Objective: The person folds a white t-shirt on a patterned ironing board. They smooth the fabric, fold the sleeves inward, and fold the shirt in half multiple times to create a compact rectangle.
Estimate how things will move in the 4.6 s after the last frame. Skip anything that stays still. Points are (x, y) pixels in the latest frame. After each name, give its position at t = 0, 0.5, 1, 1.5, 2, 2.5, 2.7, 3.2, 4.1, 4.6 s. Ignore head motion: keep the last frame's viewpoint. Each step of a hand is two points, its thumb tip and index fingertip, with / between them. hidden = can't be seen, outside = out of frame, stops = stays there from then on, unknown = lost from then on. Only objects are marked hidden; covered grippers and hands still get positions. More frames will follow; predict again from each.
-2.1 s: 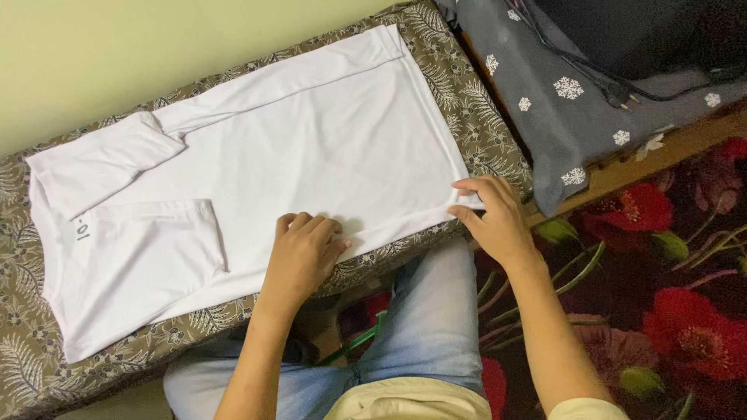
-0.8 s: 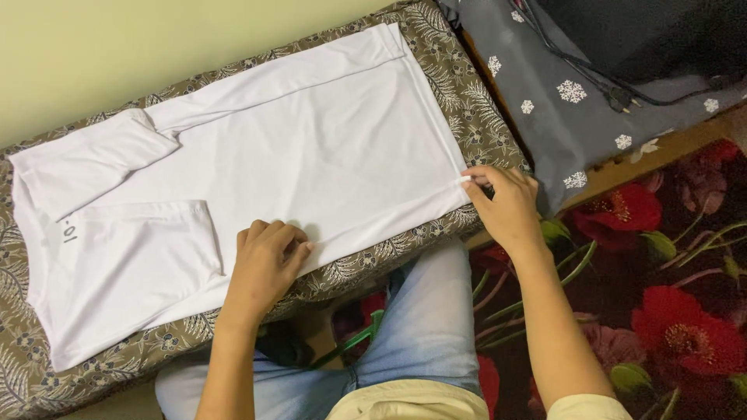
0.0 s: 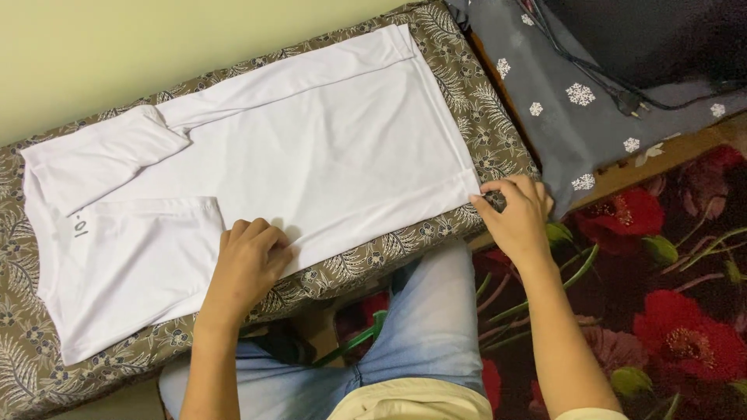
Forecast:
white t-shirt: (266, 184) (265, 180) (252, 179) (242, 181) (239, 184) (244, 177) (238, 181) (241, 178) stops
left hand: (293, 254)/(286, 250) (313, 230)/(305, 229) (296, 226)/(298, 229) (211, 279)/(221, 270) (201, 271)/(191, 251) (290, 229)/(286, 227) (323, 225)/(314, 219) (321, 214)/(316, 213) (305, 221)/(298, 221) (298, 216)/(289, 217)
right hand: (473, 197)/(480, 192) (454, 180)/(446, 167) (438, 181)/(435, 173) (332, 244)/(321, 233) (303, 267)/(293, 251) (423, 184)/(402, 176) (448, 180)/(443, 160) (451, 166)/(451, 154) (453, 177)/(458, 160) (396, 204)/(414, 171)

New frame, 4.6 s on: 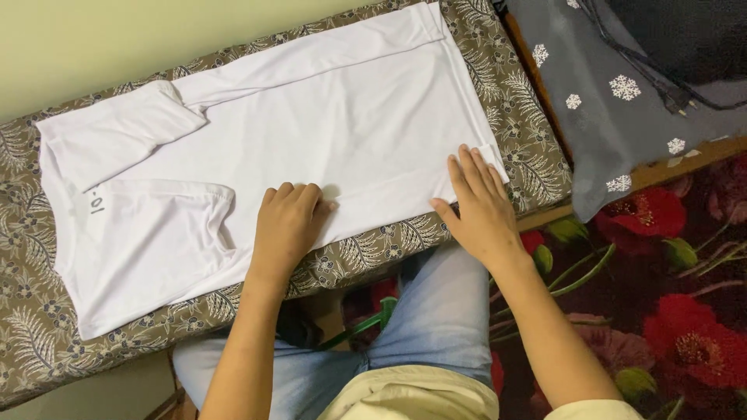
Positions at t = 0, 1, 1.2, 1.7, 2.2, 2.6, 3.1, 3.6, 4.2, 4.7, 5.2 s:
white t-shirt: (275, 163) (274, 166) (270, 166) (266, 168) (244, 179) (246, 173) (249, 173) (278, 166) (249, 174) (255, 169) (242, 176)
left hand: (326, 202)/(317, 203) (353, 256)/(355, 227) (225, 237)/(236, 220) (213, 253)/(207, 247) (81, 327)/(64, 324) (95, 326)/(85, 333) (94, 276)/(78, 273) (124, 201)/(110, 201) (172, 286)/(157, 254) (111, 310)/(102, 310) (87, 335)/(81, 330)
right hand: (432, 195)/(451, 160) (442, 199)/(453, 160) (334, 256)/(320, 226) (288, 298)/(271, 263) (182, 230)/(200, 188) (178, 198)/(159, 156) (188, 194)/(185, 157) (208, 190)/(206, 162) (194, 274)/(177, 243) (197, 284)/(179, 242) (177, 305)/(167, 292)

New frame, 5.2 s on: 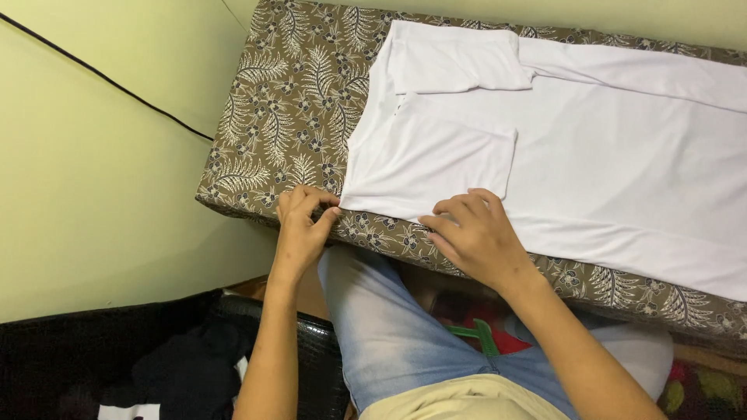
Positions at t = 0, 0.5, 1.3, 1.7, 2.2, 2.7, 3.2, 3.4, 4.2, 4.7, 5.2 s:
white t-shirt: (572, 156) (568, 153) (559, 151) (561, 152) (569, 148) (575, 150) (576, 164) (576, 159) (572, 167) (593, 162) (582, 165)
left hand: (340, 214)/(338, 208) (341, 212)/(337, 209) (349, 203)/(343, 203) (337, 198)/(335, 198) (347, 195)/(339, 200) (346, 198)/(336, 203) (365, 195)/(359, 190) (449, 217)/(442, 181) (403, 224)/(396, 188) (427, 218)/(428, 191) (500, 219)/(496, 217)
right hand: (429, 233)/(428, 218) (397, 198)/(390, 197) (384, 153)/(388, 148) (386, 146)/(389, 143) (437, 125)/(443, 107) (444, 128)/(444, 109) (453, 210)/(437, 201) (485, 231)/(477, 205) (479, 243)/(480, 203) (529, 267)/(524, 248) (532, 267)/(528, 249)

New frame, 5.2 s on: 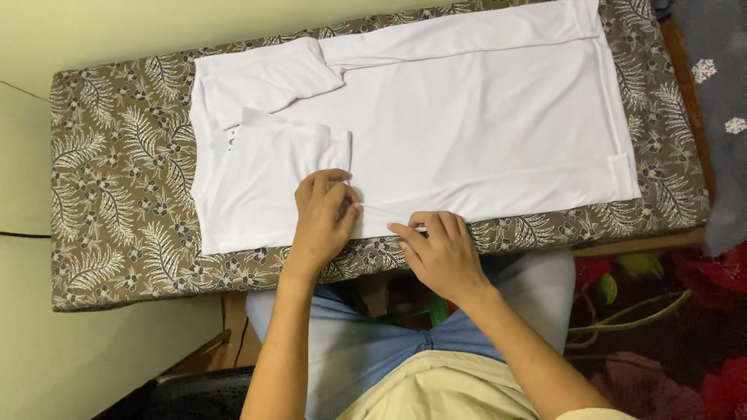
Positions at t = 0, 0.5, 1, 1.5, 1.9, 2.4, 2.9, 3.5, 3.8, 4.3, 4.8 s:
white t-shirt: (409, 135) (416, 136) (405, 134) (420, 133) (408, 138) (407, 137) (407, 135) (407, 133) (414, 133) (399, 136) (412, 152)
left hand: (361, 208)/(357, 207) (356, 200)/(353, 200) (371, 212)/(368, 202) (383, 204)/(380, 189) (533, 217)/(540, 179) (548, 215)/(562, 181) (492, 183)/(494, 176) (407, 194)/(406, 190) (361, 202)/(367, 196) (352, 210)/(346, 203) (279, 243)/(261, 209)
right hand: (403, 240)/(394, 226) (406, 243)/(397, 229) (448, 200)/(445, 186) (471, 200)/(471, 170) (615, 177)/(627, 164) (623, 183)/(634, 191) (572, 169)/(561, 152) (531, 194)/(552, 150) (456, 209)/(453, 173) (418, 224)/(419, 175) (358, 252)/(345, 224)

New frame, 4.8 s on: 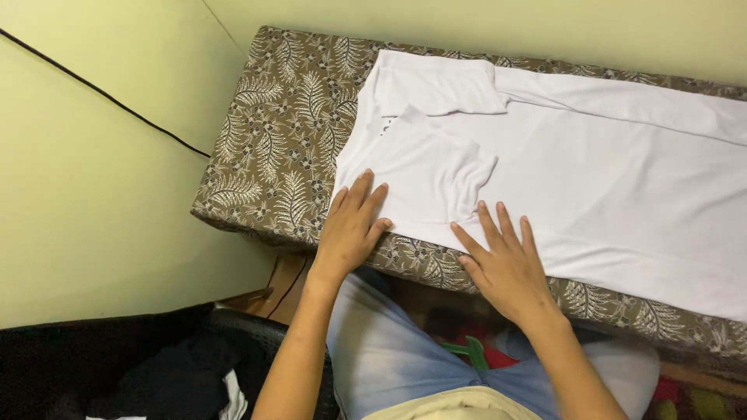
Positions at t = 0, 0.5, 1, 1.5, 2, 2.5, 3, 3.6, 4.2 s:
white t-shirt: (554, 181) (547, 171) (547, 165) (548, 166) (547, 167) (551, 174) (556, 170) (543, 173) (542, 172)
left hand: (393, 220)/(386, 185) (370, 207)/(353, 180) (407, 126)/(399, 114) (376, 151)/(382, 146) (344, 210)/(353, 204) (368, 174)/(352, 176) (360, 173)/(351, 174) (347, 203)/(334, 209) (349, 210)/(336, 214)
right hand: (460, 255)/(453, 225) (493, 252)/(497, 221) (471, 168)/(484, 140) (470, 173)/(474, 163) (447, 231)/(441, 228) (469, 208)/(461, 191) (469, 201)/(469, 194) (443, 190)/(448, 191) (452, 220)/(462, 203)

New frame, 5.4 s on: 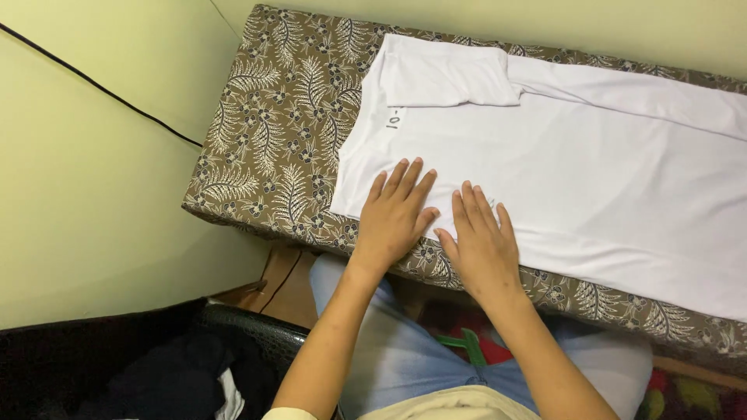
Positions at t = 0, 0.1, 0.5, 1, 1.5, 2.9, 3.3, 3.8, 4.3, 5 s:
white t-shirt: (566, 173) (565, 170) (558, 168) (547, 166) (543, 157) (548, 169) (544, 169) (547, 179) (545, 180) (564, 170)
left hand: (439, 209)/(432, 173) (430, 203)/(420, 165) (404, 199)/(393, 167) (339, 213)/(332, 209) (343, 199)/(332, 199) (407, 72)/(387, 50) (407, 71)/(382, 49) (405, 122)/(391, 102) (443, 91)/(437, 73) (380, 70)/(368, 50)
right hand: (437, 229)/(455, 196) (438, 227)/(452, 194) (435, 236)/(446, 199) (354, 201)/(337, 181) (356, 203)/(341, 190) (415, 119)/(413, 94) (416, 121)/(413, 95) (486, 111)/(481, 96) (470, 97)/(463, 78) (473, 102)/(479, 64)

